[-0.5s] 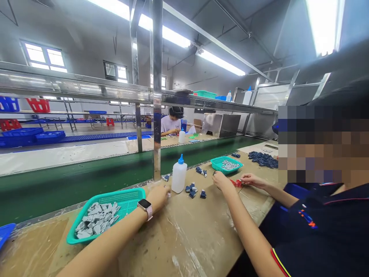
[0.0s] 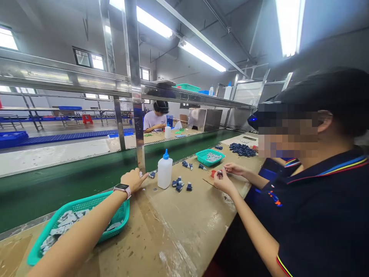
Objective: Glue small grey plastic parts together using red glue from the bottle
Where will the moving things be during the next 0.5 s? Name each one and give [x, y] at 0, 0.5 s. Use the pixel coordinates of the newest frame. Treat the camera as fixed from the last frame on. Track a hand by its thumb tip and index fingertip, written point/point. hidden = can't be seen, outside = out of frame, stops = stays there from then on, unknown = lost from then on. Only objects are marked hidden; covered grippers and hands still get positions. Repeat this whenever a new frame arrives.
crumpled white cloth: [141, 177] [131, 180]
small dark blue-grey plastic part: [179, 187] [191, 185]
left hand: [146, 175]/[137, 176] [185, 191]/[183, 187]

